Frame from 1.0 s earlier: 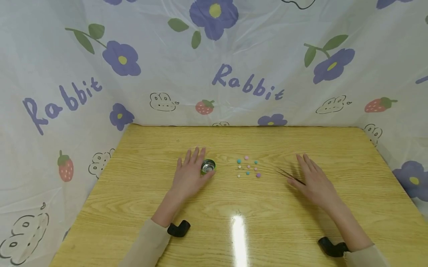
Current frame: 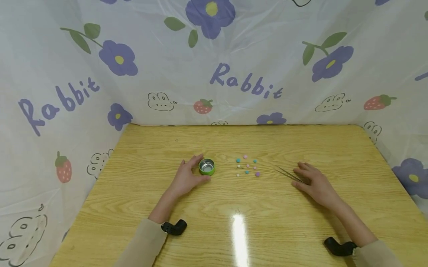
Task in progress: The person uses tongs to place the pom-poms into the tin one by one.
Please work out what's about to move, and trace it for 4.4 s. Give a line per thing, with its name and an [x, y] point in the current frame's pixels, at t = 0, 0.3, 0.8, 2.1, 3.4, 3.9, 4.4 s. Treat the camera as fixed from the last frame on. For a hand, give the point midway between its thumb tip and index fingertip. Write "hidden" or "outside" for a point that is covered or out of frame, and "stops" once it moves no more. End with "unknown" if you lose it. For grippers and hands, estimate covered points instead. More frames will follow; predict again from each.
metal tweezers: [290, 175] [291, 175] [290, 172] [288, 159] [273, 165] [270, 165] [270, 166]
right hand: [286, 175] [286, 175] [286, 175] [283, 163] [269, 166] stops

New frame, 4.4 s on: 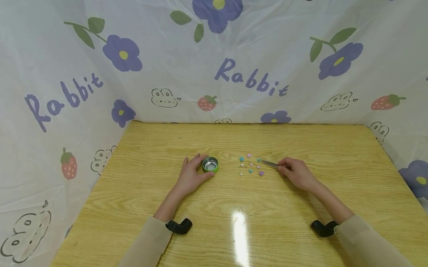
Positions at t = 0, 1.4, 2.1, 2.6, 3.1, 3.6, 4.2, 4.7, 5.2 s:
metal tweezers: [274, 165] [269, 158] [241, 158] [229, 164] [230, 162] [250, 155] [272, 160] [265, 157] [264, 156]
small teal pom-pom: [259, 161] [254, 151] [225, 151] [213, 160] [214, 161] stops
right hand: [270, 166] [265, 160] [238, 160] [225, 165] [226, 164] [246, 158] [269, 163] [261, 159] [258, 158]

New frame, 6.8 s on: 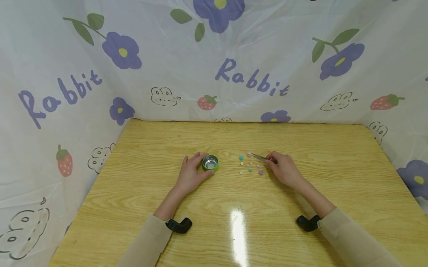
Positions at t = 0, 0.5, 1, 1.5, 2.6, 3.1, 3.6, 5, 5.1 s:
metal tweezers: [265, 159] [262, 158] [246, 158] [230, 161] [231, 161] [251, 160] [269, 164] [277, 175] [277, 175]
large pink pom-pom: [249, 154] [246, 152] [230, 153] [214, 158] [210, 165] stops
right hand: [258, 160] [256, 159] [242, 160] [227, 163] [227, 163] [247, 162] [265, 165] [274, 176] [274, 176]

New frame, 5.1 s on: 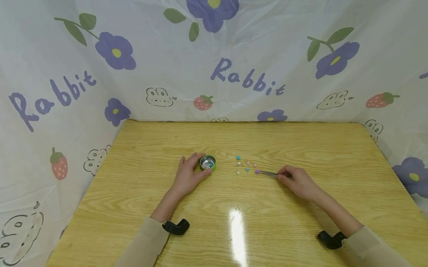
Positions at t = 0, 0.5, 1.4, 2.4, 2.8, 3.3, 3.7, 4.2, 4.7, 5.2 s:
metal tweezers: [274, 174] [274, 174] [270, 169] [245, 155] [232, 156] [228, 160] stops
purple pom-pom: [257, 171] [258, 171] [254, 165] [228, 151] [215, 152] [211, 157] [210, 159] [209, 160] [209, 160] [209, 166]
right hand: [271, 176] [271, 176] [267, 170] [243, 158] [230, 159] [225, 162] stops

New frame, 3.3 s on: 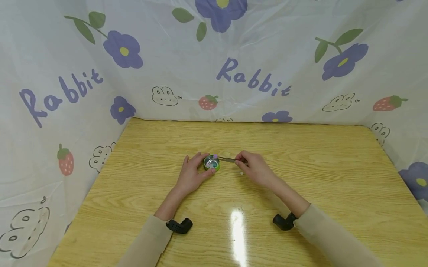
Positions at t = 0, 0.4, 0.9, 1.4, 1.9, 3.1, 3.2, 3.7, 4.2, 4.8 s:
metal tweezers: [232, 160] [230, 163] [230, 164] [230, 163] [231, 163] [257, 159] stops
purple pom-pom: [215, 157] [214, 159] [213, 160] [213, 160] [212, 166] stops
right hand: [229, 162] [227, 163] [226, 165] [227, 165] [228, 164] [254, 161] stops

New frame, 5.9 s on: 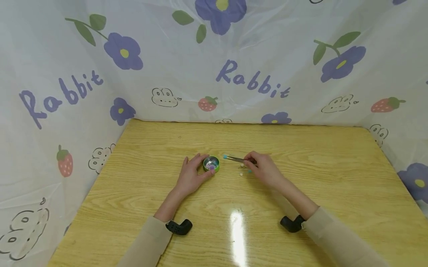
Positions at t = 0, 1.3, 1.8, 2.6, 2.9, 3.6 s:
metal tweezers: [241, 160] [228, 168] [234, 165] [254, 165] [262, 166] [270, 169]
large turquoise pom-pom: [225, 157] [211, 165] hidden hidden hidden hidden
right hand: [238, 162] [223, 168] [230, 166] [250, 167] [257, 167] [266, 170]

